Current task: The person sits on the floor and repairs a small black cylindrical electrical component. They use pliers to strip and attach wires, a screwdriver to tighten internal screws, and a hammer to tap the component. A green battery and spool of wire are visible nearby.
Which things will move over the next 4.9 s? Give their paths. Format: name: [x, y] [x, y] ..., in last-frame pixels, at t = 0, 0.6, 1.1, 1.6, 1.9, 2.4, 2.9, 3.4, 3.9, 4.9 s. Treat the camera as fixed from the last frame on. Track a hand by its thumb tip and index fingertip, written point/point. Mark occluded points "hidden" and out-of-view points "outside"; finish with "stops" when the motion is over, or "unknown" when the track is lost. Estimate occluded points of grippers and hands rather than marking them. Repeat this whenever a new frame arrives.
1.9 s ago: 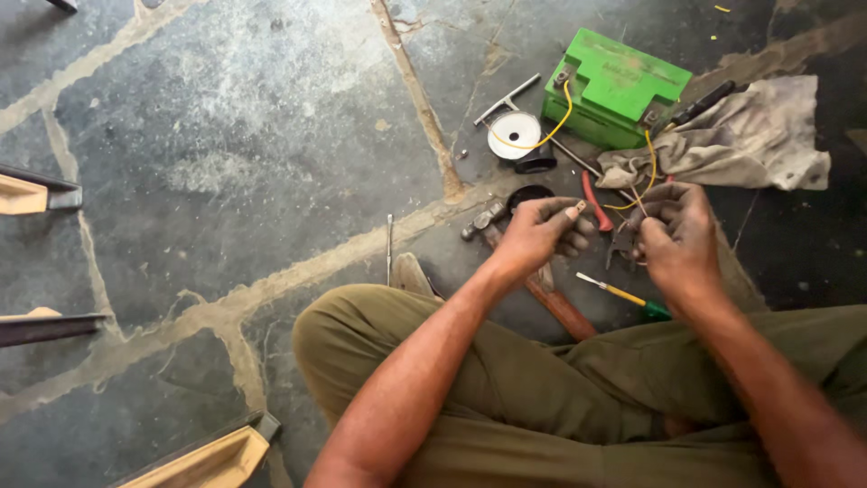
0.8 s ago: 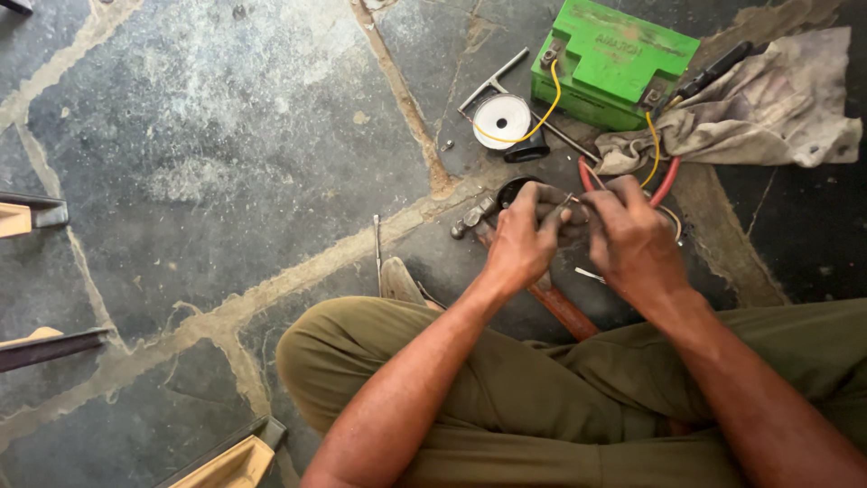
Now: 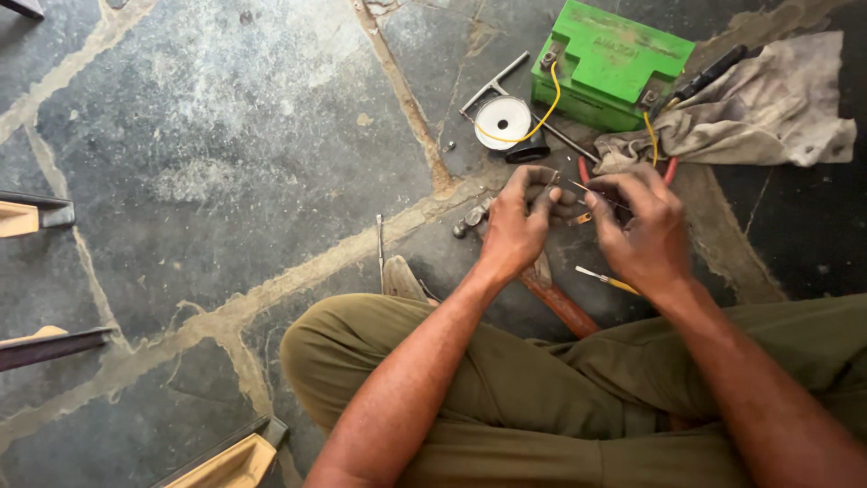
brass contact strip with holes: [553, 180] [568, 189] [547, 178] [546, 176] [559, 217] hidden hidden hidden [513, 250] [512, 254]
bent copper wire: [588, 190] [587, 192] [590, 184] [580, 197] [572, 205] stops
left hand: [555, 190]/[553, 178] [567, 201]/[557, 186] [525, 159]/[560, 164] [538, 182]/[542, 177] [556, 213]/[555, 204] [546, 271]/[555, 272] [517, 246]/[520, 232] [516, 249]/[505, 206] [525, 264]/[529, 228] [513, 257]/[524, 230]
right hand: [591, 195]/[597, 182] [592, 198]/[595, 190] [600, 191]/[600, 180] [601, 211]/[596, 184] [570, 224]/[570, 198] [599, 205]/[603, 192] [563, 257]/[555, 237] [548, 268]/[532, 250] [531, 264]/[526, 249] [522, 263]/[521, 249]

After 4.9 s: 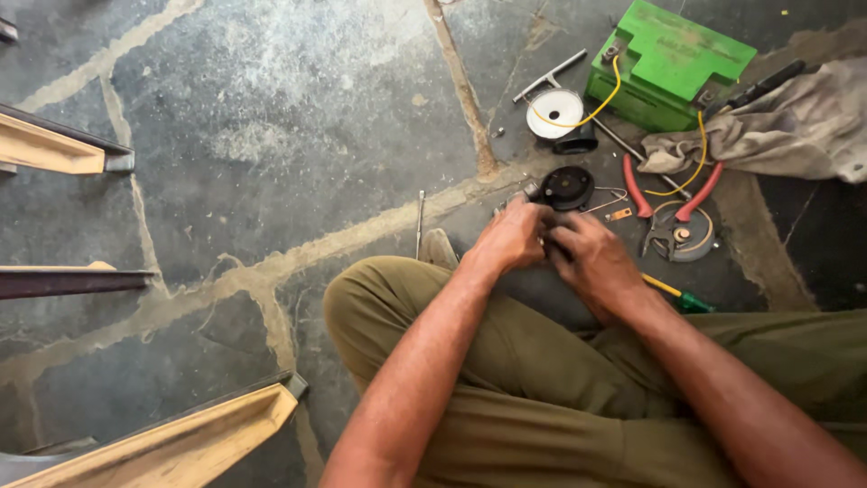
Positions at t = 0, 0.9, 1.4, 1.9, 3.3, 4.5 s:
black round horn housing: [566, 187] [566, 187] [566, 187] [560, 193] [570, 199] [594, 243]
brass contact strip with holes: [542, 241] [545, 248] [580, 256] [615, 264] hidden hidden
left hand: [543, 244]/[556, 221] [547, 256]/[550, 229] [543, 256]/[533, 231] [551, 177]/[534, 172] [542, 140]/[584, 163] [581, 207]/[617, 219]
right hand: [553, 247]/[553, 234] [553, 264]/[555, 243] [636, 249]/[634, 235] [609, 232]/[604, 215] [612, 253]/[600, 237] [607, 229]/[609, 213]

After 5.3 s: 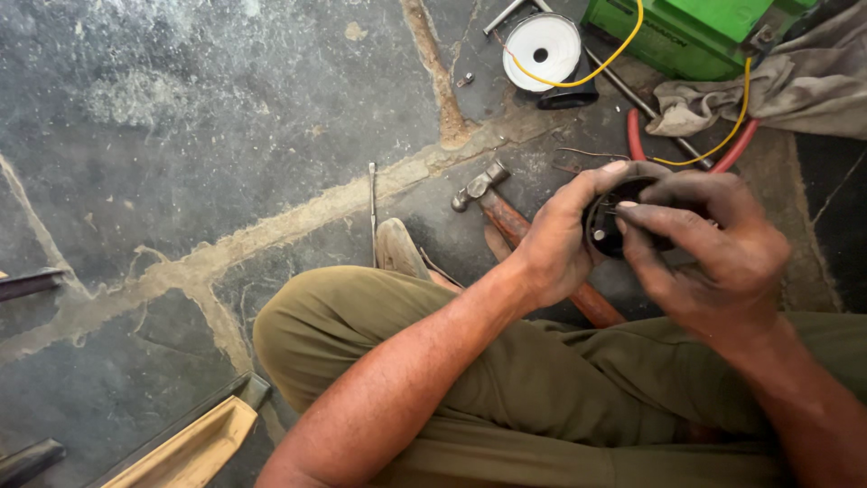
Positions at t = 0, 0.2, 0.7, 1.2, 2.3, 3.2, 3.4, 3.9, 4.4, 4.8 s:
black round horn housing: [623, 217] [630, 214] [634, 216] [634, 218] [626, 221] [629, 224] [632, 219] [635, 212] stops
left hand: [609, 168]/[652, 184] [617, 167]/[663, 187] [620, 172]/[669, 188] [619, 175]/[667, 193] [599, 155]/[645, 185] [609, 158]/[653, 169] [619, 164]/[652, 170] [621, 171]/[650, 182] [624, 189]/[644, 184] [619, 177]/[636, 179]
right hand: [632, 228]/[636, 207] [632, 234]/[631, 219] [630, 239]/[627, 225] [630, 240]/[627, 225] [631, 224]/[645, 202] [644, 201]/[655, 191] [645, 198]/[657, 186] [674, 184]/[691, 181] [657, 199]/[676, 165] [646, 213]/[654, 180]

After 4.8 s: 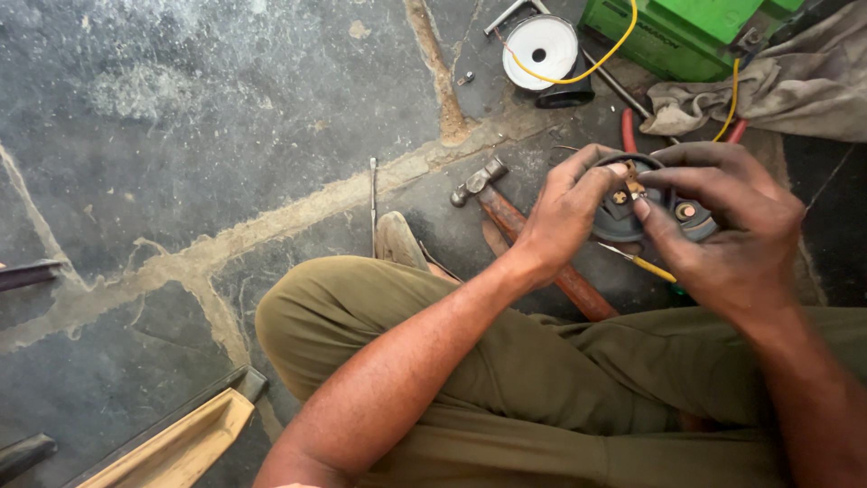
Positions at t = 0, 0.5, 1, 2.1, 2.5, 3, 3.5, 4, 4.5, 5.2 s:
black round horn housing: [631, 198] [630, 204] [632, 207] [545, 119] [550, 127] [601, 157] [596, 150] [520, 101] [560, 108] [616, 160]
small copper contact plate: [633, 183] [637, 185] [635, 182] [544, 101] [551, 113] [607, 140] [603, 136] [517, 85] [561, 92] [619, 149]
left hand: [617, 169]/[633, 172] [619, 174]/[633, 174] [620, 177]/[630, 180] [518, 86]/[533, 100] [526, 92]/[539, 103] [588, 123]/[605, 131] [578, 118]/[590, 120] [487, 77]/[501, 86] [531, 82]/[544, 84] [596, 130]/[607, 126]
right hand: [642, 203]/[651, 170] [649, 214]/[651, 171] [648, 225]/[647, 186] [617, 223]/[629, 207] [597, 215]/[580, 185] [602, 210]/[594, 180] [683, 134]/[683, 127] [618, 179]/[630, 161] [588, 147]/[602, 130] [639, 152]/[640, 134]

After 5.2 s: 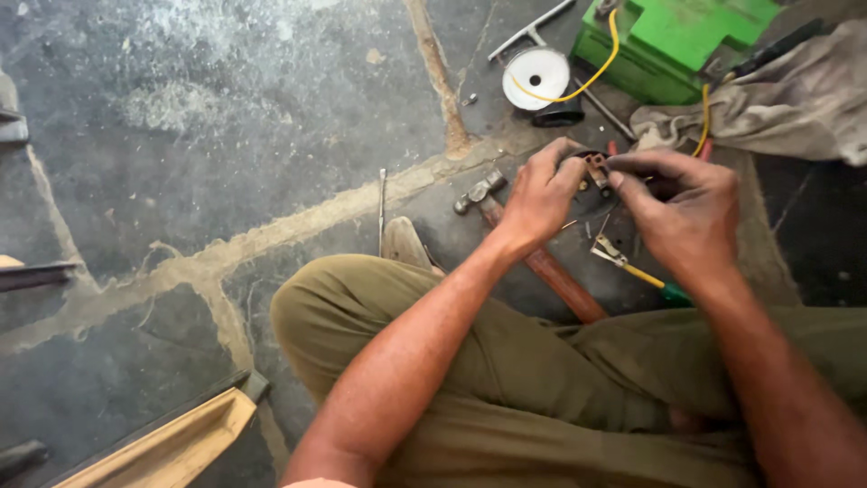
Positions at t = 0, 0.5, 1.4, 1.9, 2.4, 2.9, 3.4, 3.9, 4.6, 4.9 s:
right hand: [615, 170]/[614, 156] [597, 187]/[602, 160] [599, 186]/[614, 170] [603, 170]/[605, 153] [613, 167]/[630, 149] [605, 194]/[598, 168] [581, 204]/[596, 168] [629, 167]/[632, 150] [603, 197]/[598, 169] [600, 193]/[594, 165]

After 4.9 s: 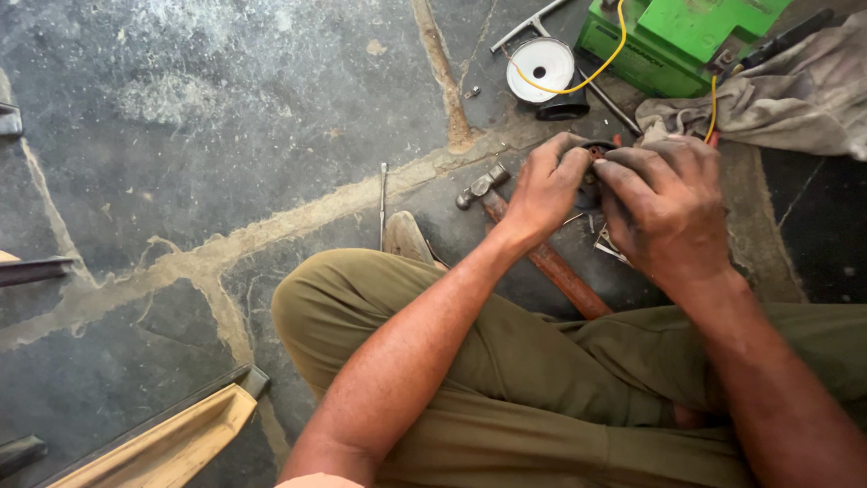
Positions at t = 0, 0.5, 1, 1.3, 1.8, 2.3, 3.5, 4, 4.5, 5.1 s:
black round horn housing: [595, 174] [594, 173] [601, 173] [601, 176] [615, 173] [615, 179] [568, 136] [597, 151] stops
brass contact strip with holes: [606, 239] [606, 239] [606, 239] [606, 239] [606, 239] [606, 239] hidden [648, 143] [637, 141] [611, 141]
small copper contact plate: [597, 155] [601, 159] [604, 164] [607, 167] [619, 159] [617, 165] [567, 124] [597, 138] [596, 137] hidden
left hand: [583, 148]/[591, 148] [580, 149]/[595, 151] [587, 151]/[599, 148] [589, 149]/[601, 148] [607, 144]/[613, 144] [606, 150]/[613, 147] [552, 108]/[556, 107] [582, 121]/[590, 118] [579, 123]/[588, 119] [588, 127]/[593, 125]
right hand: [606, 189]/[601, 160] [609, 189]/[599, 159] [620, 180]/[611, 155] [627, 173]/[619, 152] [636, 153]/[654, 129] [630, 157]/[642, 139] [625, 241]/[635, 217] [650, 148]/[651, 122] [643, 147]/[656, 126] [617, 161]/[625, 134]

